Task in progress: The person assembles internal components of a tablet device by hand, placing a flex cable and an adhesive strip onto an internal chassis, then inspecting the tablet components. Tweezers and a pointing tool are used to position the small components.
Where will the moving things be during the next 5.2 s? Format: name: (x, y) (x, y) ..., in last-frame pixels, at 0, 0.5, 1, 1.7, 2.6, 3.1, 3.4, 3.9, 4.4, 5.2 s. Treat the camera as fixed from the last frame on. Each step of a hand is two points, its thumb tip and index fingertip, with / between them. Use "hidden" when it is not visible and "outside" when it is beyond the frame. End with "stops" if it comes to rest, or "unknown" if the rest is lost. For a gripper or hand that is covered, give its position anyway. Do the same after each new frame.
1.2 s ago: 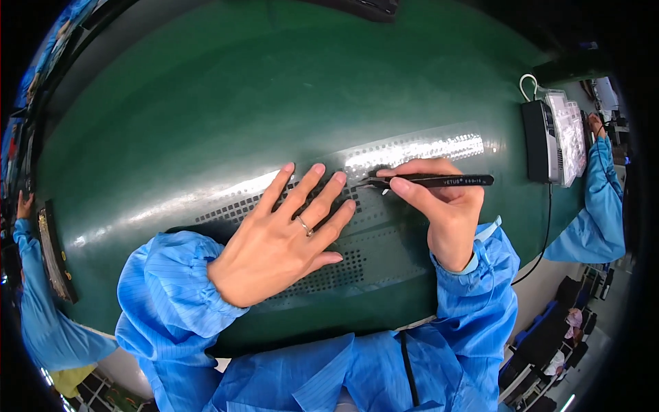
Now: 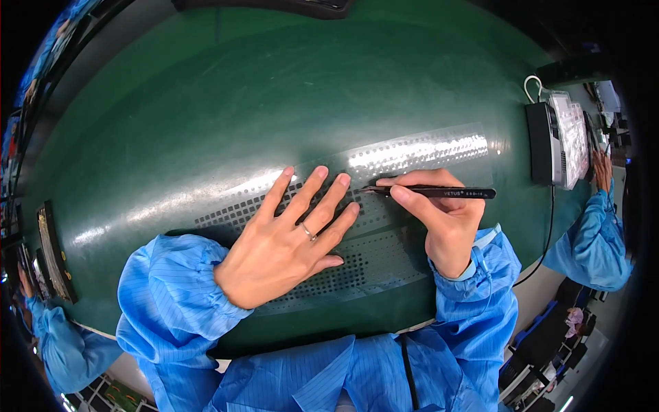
black tweezers: (430, 192) (427, 184) (493, 22) outside hidden hidden hidden hidden hidden hidden
open tablet chassis in black holder: (273, 4) (273, 4) outside outside hidden hidden hidden hidden hidden hidden
left hand: (326, 267)/(355, 210) (327, 266)/(356, 210) (302, 24)/(279, 1) (208, 47)/(182, 23) (367, 307)/(390, 319) (359, 321)/(356, 347) (349, 324)/(334, 352) (334, 329)/(298, 365) (318, 335)/(274, 368) (294, 361)/(297, 403)
right hand: (399, 191)/(397, 181) (401, 186)/(399, 177) (487, 13)/(477, 9) outside unknown

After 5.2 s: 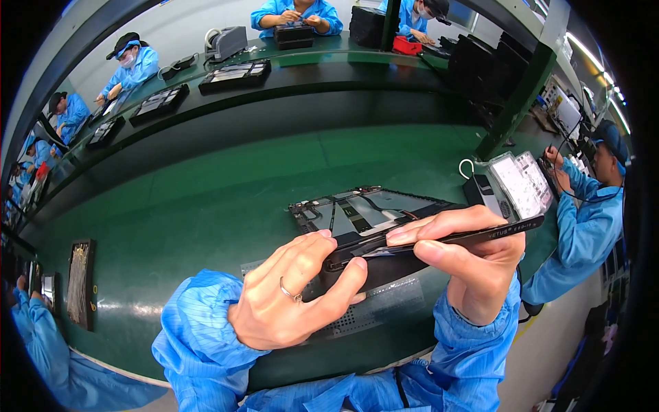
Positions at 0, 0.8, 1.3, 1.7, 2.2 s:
black tweezers: (458, 239) (514, 209) (429, 173) (401, 307) (395, 306)
open tablet chassis in black holder: (376, 227) (411, 223) (365, 227) (342, 251) hidden
left hand: (349, 291)/(359, 264) (304, 241)/(318, 207) (312, 268)/(331, 233) (328, 302)/(333, 284) unknown
right hand: (422, 252)/(423, 229) (491, 188)/(494, 179) (446, 173)/(440, 168) (380, 318)/(378, 308) (373, 314)/(372, 308)

